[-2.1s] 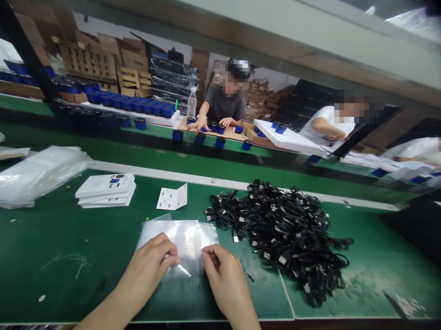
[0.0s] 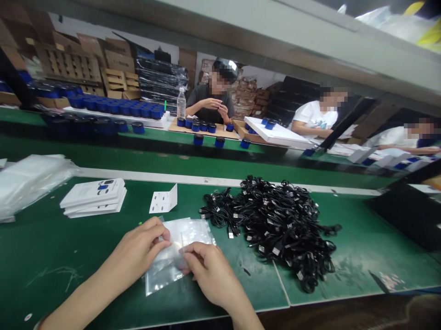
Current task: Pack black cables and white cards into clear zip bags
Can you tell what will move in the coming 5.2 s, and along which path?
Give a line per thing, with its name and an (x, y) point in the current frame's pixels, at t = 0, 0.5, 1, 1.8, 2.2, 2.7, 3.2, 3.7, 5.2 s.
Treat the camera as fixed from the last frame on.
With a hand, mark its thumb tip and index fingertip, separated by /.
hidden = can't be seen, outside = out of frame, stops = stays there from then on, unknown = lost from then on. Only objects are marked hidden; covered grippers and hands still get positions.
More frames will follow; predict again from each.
clear zip bag: (166, 264) (169, 270) (163, 273) (157, 258) (146, 248) (136, 236) (132, 236) (147, 241) (166, 282)
folded white printed card: (163, 200) (163, 200) (163, 200) (163, 200) (159, 196) (146, 254) (131, 280) (174, 256) (185, 272)
left hand: (167, 240)/(166, 247) (175, 260)/(178, 260) (173, 254)/(169, 273) (145, 258)/(142, 273) (146, 251)/(136, 270) (131, 238)/(134, 248) (128, 232)/(129, 242) (144, 243)/(139, 260) (164, 265)/(170, 271)
right hand: (188, 254)/(177, 261) (175, 263)/(179, 271) (175, 264)/(176, 275) (170, 249)/(171, 258) (165, 197)/(164, 201) (153, 265)/(144, 272) (116, 308)/(111, 302) (179, 259)/(181, 270) (181, 267)/(172, 275)

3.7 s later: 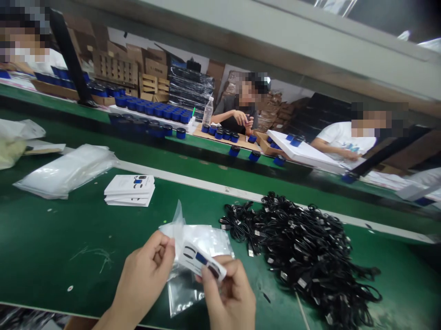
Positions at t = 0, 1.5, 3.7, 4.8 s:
clear zip bag: (176, 240) (190, 286) (183, 253) (182, 269)
folded white printed card: (201, 262) (209, 281) (175, 241) (175, 245)
left hand: (174, 242)/(167, 258) (190, 268)/(193, 275) (192, 264)/(187, 271) (188, 260)/(189, 262)
right hand: (208, 267)/(211, 279) (208, 275)/(198, 281) (210, 249)/(204, 235) (201, 271)/(195, 257)

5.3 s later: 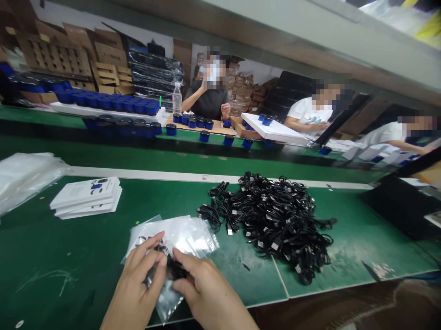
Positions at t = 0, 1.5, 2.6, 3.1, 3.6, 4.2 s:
clear zip bag: (157, 270) (169, 284) (181, 271) (175, 278) (177, 284) (166, 293)
folded white printed card: (150, 249) (172, 283) (178, 285) (177, 293) (180, 299) (169, 307)
coiled black cable: (175, 268) (164, 280) (178, 276) (170, 285) (173, 293) (161, 302)
right hand: (177, 281)/(165, 259) (190, 255)/(190, 267) (185, 265)/(178, 259) (189, 257)/(185, 276) (184, 263)/(182, 283) (177, 267)/(175, 285)

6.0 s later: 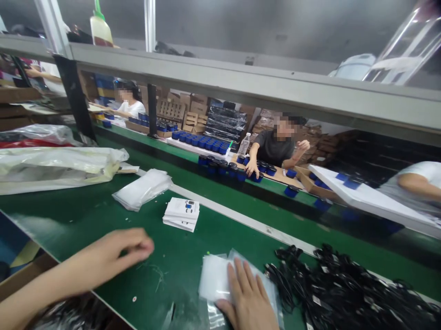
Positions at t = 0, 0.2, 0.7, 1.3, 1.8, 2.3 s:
right hand: (221, 297)/(228, 266) (220, 300)/(226, 267) (218, 299)/(234, 265) (219, 251)/(215, 238) (194, 213)/(190, 209) (193, 212)/(189, 212)

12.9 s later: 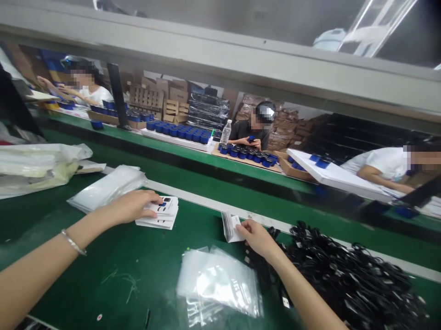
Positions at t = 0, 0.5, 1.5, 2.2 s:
left hand: (157, 213)/(161, 205) (158, 211)/(159, 204) (157, 216)/(159, 210) (156, 196)/(156, 193)
right hand: (236, 225)/(238, 230) (206, 215)/(202, 215) (176, 208)/(175, 210) (191, 242)/(184, 241)

